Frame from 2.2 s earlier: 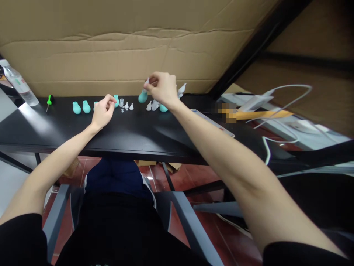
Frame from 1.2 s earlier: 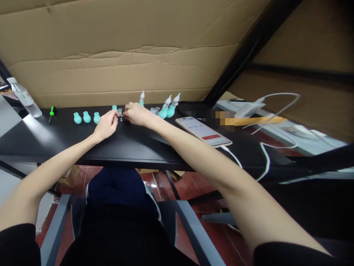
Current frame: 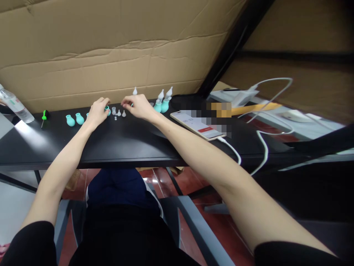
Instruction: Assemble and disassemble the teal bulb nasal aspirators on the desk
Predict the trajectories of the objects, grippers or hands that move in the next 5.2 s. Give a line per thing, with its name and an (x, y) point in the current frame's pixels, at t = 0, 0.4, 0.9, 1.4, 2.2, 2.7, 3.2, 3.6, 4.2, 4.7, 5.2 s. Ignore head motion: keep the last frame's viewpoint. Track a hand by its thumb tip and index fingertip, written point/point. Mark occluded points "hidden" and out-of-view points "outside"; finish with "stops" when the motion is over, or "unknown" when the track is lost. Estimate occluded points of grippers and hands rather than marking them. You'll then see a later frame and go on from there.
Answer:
teal rubber bulb: (108, 111) (111, 120) stops
translucent white nozzle tip: (124, 114) (124, 114) (121, 110) (118, 102) (114, 106) (117, 111) (116, 112) (113, 106) (125, 105) stops
left hand: (105, 111)/(111, 105) (114, 119)/(115, 110) (114, 111)/(115, 110) (121, 105)/(119, 101) (114, 106)/(113, 106) (120, 113)/(121, 109) (117, 112)/(119, 111) (116, 106)/(117, 98) (102, 103)/(105, 103) (105, 112)/(115, 106) (111, 113)/(114, 109)
right hand: (125, 106)/(120, 108) (124, 112)/(121, 113) (121, 107)/(122, 106) (114, 98)/(120, 99) (111, 109)/(117, 107) (116, 116)/(122, 109) (112, 117)/(120, 109) (111, 110)/(120, 106) (119, 109)/(125, 104) (121, 107)/(125, 102) (120, 106)/(125, 102)

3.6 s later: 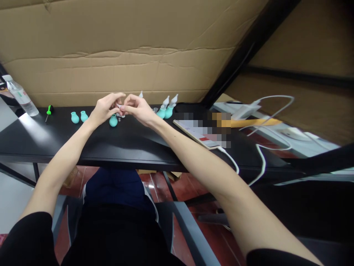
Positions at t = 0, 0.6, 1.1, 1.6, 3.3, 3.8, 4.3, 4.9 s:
translucent white nozzle tip: (119, 106) (129, 107) (130, 106) (129, 105) (125, 105) (129, 100) (123, 108) (122, 111)
clear plastic collar: (118, 111) (118, 111) (118, 111) (117, 107) (122, 105) (123, 106) (120, 113) (118, 116)
left hand: (121, 107)/(123, 98) (107, 103)/(110, 103) (109, 112)/(120, 106) (115, 113)/(118, 109) (122, 107)/(129, 83) (116, 120)/(124, 99) (120, 122)/(127, 97) (121, 122)/(127, 97)
right hand: (117, 110)/(125, 107) (124, 110)/(130, 106) (125, 108)/(130, 104) (124, 107)/(129, 104) (119, 106)/(120, 105) (121, 104)/(125, 99) (121, 112)/(117, 110) (121, 116)/(118, 116)

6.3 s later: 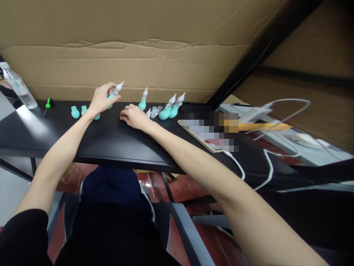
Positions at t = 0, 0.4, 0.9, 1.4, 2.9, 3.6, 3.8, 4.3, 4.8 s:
teal rubber bulb: (111, 98) (111, 98) (107, 100) (105, 100) (119, 109) (120, 110) stops
translucent white nozzle tip: (119, 86) (121, 89) (112, 81) (106, 79) (124, 88) (124, 89) (123, 89) (125, 90) (127, 89)
clear plastic collar: (116, 92) (116, 93) (109, 88) (106, 88) (122, 97) (122, 98) (122, 98) (123, 99) (125, 99)
left hand: (117, 99)/(117, 92) (119, 100)/(119, 94) (111, 71)/(115, 89) (104, 70)/(113, 86) (124, 77)/(128, 93) (122, 80)/(127, 92) (122, 80)/(128, 92) (123, 84)/(129, 94) (128, 82)/(129, 95)
right hand: (122, 117)/(120, 118) (123, 117)/(121, 119) (123, 118)/(119, 119) (123, 118)/(119, 119) (121, 96)/(125, 94) (119, 98)/(127, 95) (119, 99)/(126, 95) (119, 99)/(125, 98) (122, 100)/(128, 99)

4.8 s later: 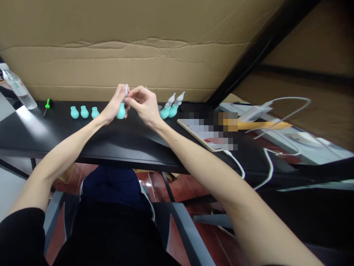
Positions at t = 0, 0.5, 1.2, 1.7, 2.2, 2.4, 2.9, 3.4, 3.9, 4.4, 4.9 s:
teal rubber bulb: (121, 112) (120, 112) (124, 101) (123, 96) (140, 107) (140, 107) (138, 109) (139, 106) (140, 102) stops
teal rubber bulb: (95, 112) (95, 112) (95, 112) (95, 112) (95, 112) (95, 112) (95, 112) (96, 114) (112, 121) stops
translucent white nozzle tip: (127, 89) (130, 95) (139, 90) (141, 90) (143, 94) stops
clear plastic collar: (124, 99) (125, 102) (133, 94) (135, 92) (142, 99) (142, 99) (140, 100) (140, 100) (141, 99) hidden hidden
left hand: (128, 82)/(128, 95) (127, 84)/(131, 89) (135, 98)/(127, 105) (130, 98)/(127, 95) (114, 105)/(116, 99) (112, 105)/(114, 101) (105, 100)/(105, 97) (99, 113)/(96, 107) (114, 120)/(114, 115) (115, 122)/(111, 119) (116, 112)/(116, 111)
right hand: (121, 100)/(127, 99) (120, 96)/(125, 95) (127, 95)/(133, 92) (135, 90)/(137, 89) (138, 97)/(138, 93) (139, 97)/(138, 93) (139, 99)/(137, 91) (129, 103)/(121, 102) (128, 113)/(120, 111) (127, 107)/(124, 108) (128, 111)/(124, 110)

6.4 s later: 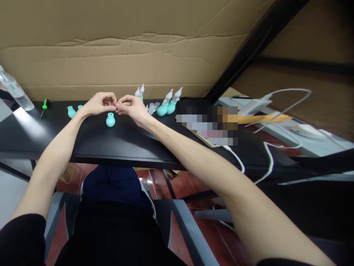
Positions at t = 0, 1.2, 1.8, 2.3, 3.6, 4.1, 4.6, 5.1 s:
translucent white nozzle tip: (117, 107) (119, 106) (119, 107) (116, 106) (119, 104) (122, 98) (120, 93) (115, 94)
left hand: (115, 111)/(113, 107) (120, 110)/(114, 108) (118, 112)/(112, 109) (121, 113)/(110, 109) (126, 108)/(111, 106) (126, 102)/(116, 100) (126, 91)/(117, 93) (120, 92)/(112, 95)
right hand: (110, 105)/(118, 104) (112, 102)/(120, 105) (111, 105)/(119, 107) (109, 105)/(118, 107) (109, 102)/(120, 105) (114, 91)/(123, 98) (125, 92)/(131, 92) (155, 106)/(150, 107)

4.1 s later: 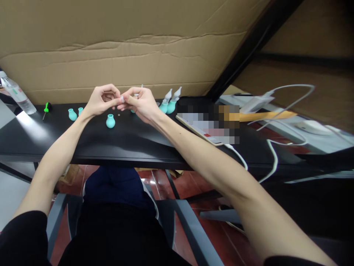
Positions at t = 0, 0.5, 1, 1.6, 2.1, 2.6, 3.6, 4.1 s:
translucent white nozzle tip: (122, 100) (119, 95) (115, 96) (116, 97) (117, 98) (120, 96) (119, 98) (119, 94)
clear plastic collar: hidden hidden hidden (152, 107) (148, 104) (125, 95) (122, 99) (121, 95)
left hand: (125, 104)/(116, 102) (125, 92)/(116, 95) (120, 94)/(111, 97) (120, 97)/(112, 99) (122, 99)/(116, 99) (127, 99)/(122, 97) (118, 100)/(120, 103) (117, 96)/(119, 98)
right hand: (114, 93)/(123, 99) (124, 94)/(130, 93) (155, 107)/(150, 107) (155, 108)/(150, 109) (145, 106)/(145, 107) (117, 96)/(123, 92) (113, 99)/(122, 99) (114, 82)/(120, 98)

